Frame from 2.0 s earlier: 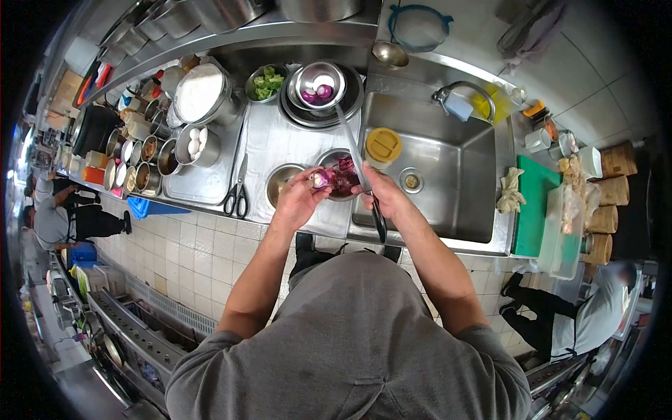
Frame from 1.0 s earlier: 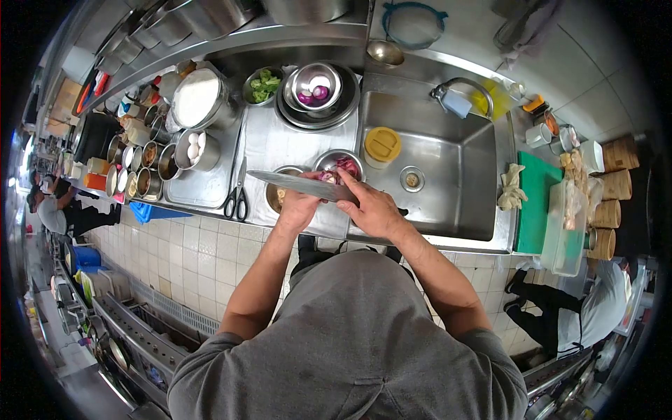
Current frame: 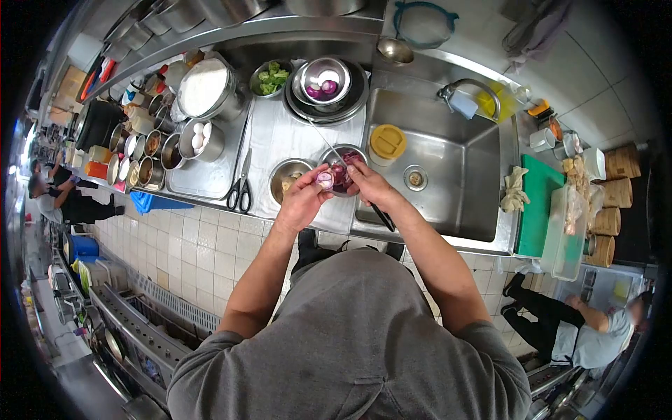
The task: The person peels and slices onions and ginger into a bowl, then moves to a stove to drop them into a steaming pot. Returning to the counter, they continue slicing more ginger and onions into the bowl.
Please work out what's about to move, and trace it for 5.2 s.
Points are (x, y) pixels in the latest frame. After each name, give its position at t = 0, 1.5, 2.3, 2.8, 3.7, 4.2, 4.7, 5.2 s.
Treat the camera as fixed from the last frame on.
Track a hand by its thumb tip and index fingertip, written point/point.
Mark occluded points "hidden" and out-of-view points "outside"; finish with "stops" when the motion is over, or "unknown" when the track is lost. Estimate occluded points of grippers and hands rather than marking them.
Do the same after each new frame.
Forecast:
black-handled chef's knife: (348, 168) (324, 183) (346, 169) (344, 170) (329, 176) (332, 171) (352, 166) (343, 168)
small red onion: (324, 181) (335, 183) (341, 184) (315, 178) (335, 175) (333, 177) (335, 174) (316, 175)
left hand: (321, 180)/(327, 164) (327, 188)/(333, 171) (337, 189)/(342, 171) (313, 180)/(317, 164) (332, 178)/(334, 164) (336, 180)/(333, 169) (335, 175)/(335, 160) (309, 174)/(315, 156)
right hand: (349, 164)/(347, 166) (339, 194)/(338, 176) (350, 165)/(340, 174) (344, 167)/(343, 167) (342, 187)/(345, 170) (339, 177)/(339, 170) (356, 154)/(345, 167) (342, 164)/(342, 160)

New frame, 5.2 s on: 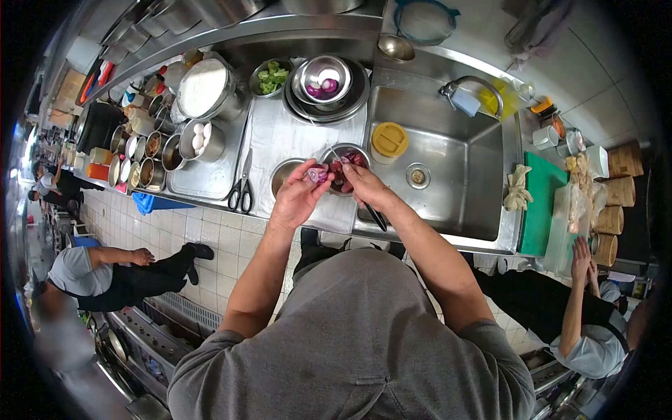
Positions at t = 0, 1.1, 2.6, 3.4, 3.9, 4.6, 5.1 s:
black-handled chef's knife: (344, 168) (326, 172) (344, 168) (322, 190) (324, 176) (355, 159) (392, 180)
small red onion: (317, 175) (322, 180) (316, 169) (328, 173) (332, 173) hidden hidden
left hand: (309, 175)/(315, 157) (317, 176)/(323, 165) (307, 169)/(314, 162) (308, 177)/(326, 161) (328, 181)/(329, 168) (322, 81)/(319, 69) (324, 88)/(336, 75)
right hand: (344, 164)/(343, 159) (333, 178)/(330, 164) (345, 168)/(344, 161) (337, 204)/(340, 161) (334, 189)/(340, 160) (358, 161)/(359, 150) (385, 191)/(393, 179)

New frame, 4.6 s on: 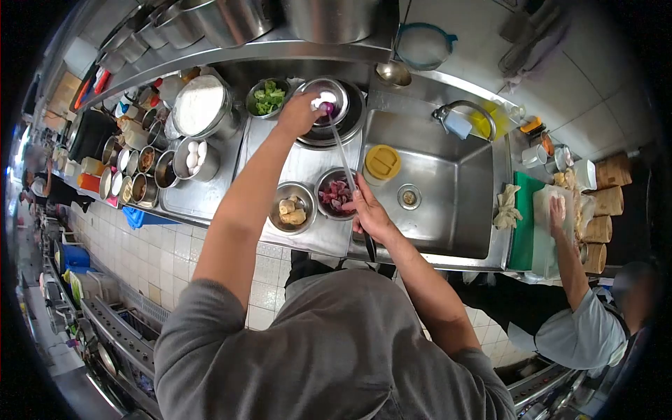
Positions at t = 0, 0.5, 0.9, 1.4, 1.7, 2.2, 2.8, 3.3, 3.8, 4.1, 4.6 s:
black-handled chef's knife: (352, 184) (387, 205) (370, 199) (337, 165) (327, 160) (341, 162) stops
bunch of peeled red onions: (327, 108) (329, 109) (271, 114) (253, 205) (237, 216) (263, 196) (442, 191) (503, 156) (507, 148) (505, 151) (451, 178)
left hand: (321, 106)/(318, 93) (321, 111)/(333, 98) (268, 103)/(268, 96) (241, 200)/(250, 181) (233, 208)/(244, 192) (251, 185)/(264, 173) (416, 176)/(418, 173) (485, 144)/(484, 143) (480, 137)/(480, 145) (489, 150)/(491, 148) (441, 172)/(440, 167)
right hand: (356, 188)/(356, 176) (381, 216)/(388, 204) (372, 219)/(376, 202) (348, 173)/(341, 158) (329, 159)/(326, 151) (372, 144)/(373, 140) (481, 130)/(471, 123) (489, 148)/(487, 140) (491, 152)/(493, 143) (483, 155)/(484, 142) (457, 136)/(454, 132)

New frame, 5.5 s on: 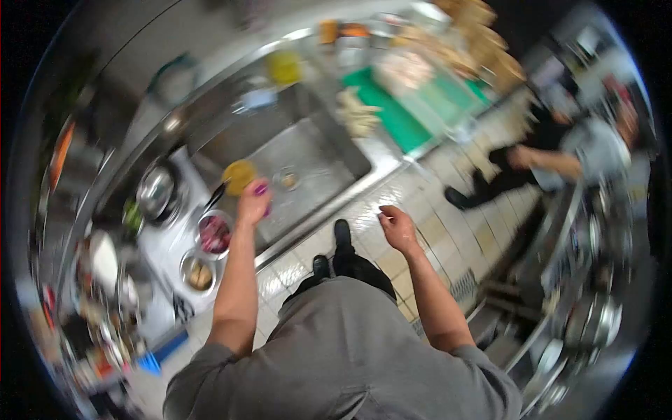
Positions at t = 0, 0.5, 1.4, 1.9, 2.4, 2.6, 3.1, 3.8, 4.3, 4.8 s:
bunch of peeled red onions: (262, 197) (449, 251) (547, 293) (555, 295) (581, 256) (580, 248) (574, 241) (608, 205) hidden hidden
domed steel pot lid: hidden (605, 200) (605, 200) (605, 200) (605, 200) (605, 200) (605, 200) (616, 191) (615, 168) (614, 187)
left hand: (267, 187)/(265, 177) (460, 256)/(458, 250) (561, 289)/(562, 284) (560, 241)/(555, 238) (540, 171)/(534, 169) (547, 162)/(542, 161) (609, 189)/(611, 189) (619, 188)/(620, 190) (617, 168)/(617, 168) (614, 189)/(614, 189)
right hand: (379, 213)/(380, 206) (465, 247)/(442, 244) (555, 293)/(553, 287) (561, 298)/(559, 293) (584, 253)/(581, 252) (581, 241)/(578, 246) (575, 235)/(573, 243) (610, 209)/(607, 211) (603, 192)/(603, 198) (613, 210)/(613, 213)

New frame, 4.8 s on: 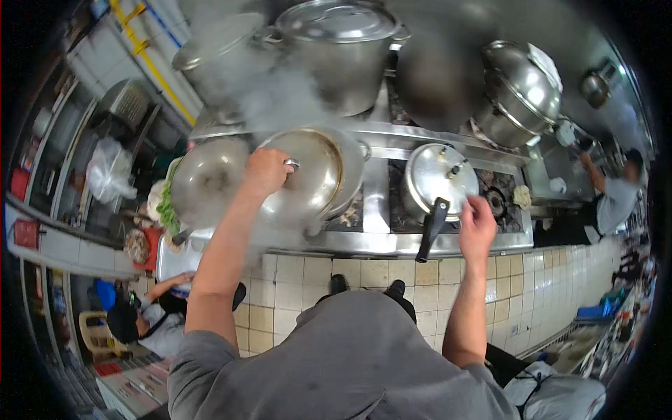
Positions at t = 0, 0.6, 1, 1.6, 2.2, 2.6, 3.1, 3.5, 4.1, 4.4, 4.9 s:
domed steel pot lid: (298, 175) (349, 174) (497, 223) hidden hidden hidden hidden hidden hidden hidden hidden
left hand: (291, 166)/(286, 164) (331, 158)/(325, 139) (517, 200)/(518, 191) (606, 243)/(606, 243) (568, 263)/(564, 259) (591, 283)/(589, 279) (603, 323)/(602, 323) (604, 353)/(604, 355) (597, 376)/(594, 379) (602, 366)/(601, 368) (599, 363)/(598, 365)
right hand: (465, 202)/(467, 196) (485, 321)/(489, 318) (539, 283)/(535, 283) (521, 342)/(515, 347) (572, 336)/(569, 336) (593, 358)/(592, 360) (578, 389)/(577, 391) (582, 387)/(581, 389) (589, 372)/(588, 375) (584, 372)/(582, 373) (590, 374)/(588, 375)

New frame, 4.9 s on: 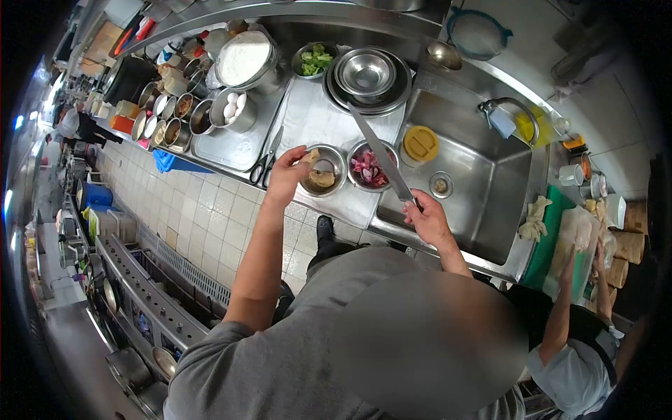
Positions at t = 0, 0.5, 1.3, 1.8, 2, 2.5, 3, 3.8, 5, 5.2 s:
black-handled chef's knife: (388, 168) (391, 168) (371, 200) (371, 187) (375, 188) (399, 190) (376, 192) (394, 186) (362, 196) (364, 196)
piece of ginger: (311, 157) (341, 170) (374, 188) (371, 182) (371, 182) (358, 181) (355, 180) (359, 186) stops
left hand: (307, 161)/(307, 149) (330, 167)/(345, 161) (367, 193)/(373, 173) (364, 183)/(371, 175) (363, 183)/(370, 180) (353, 176)/(362, 174) (352, 182)/(361, 167) (359, 187)/(364, 175) (359, 196)/(367, 179) (360, 196)/(366, 182)
right hand: (405, 201)/(404, 195) (406, 215)/(404, 194) (386, 222)/(401, 185) (389, 207)/(390, 182) (396, 201)/(391, 180) (419, 204)/(410, 186) (398, 204)/(394, 180) (413, 205)/(409, 182) (392, 211)/(387, 182) (393, 209)/(388, 181)

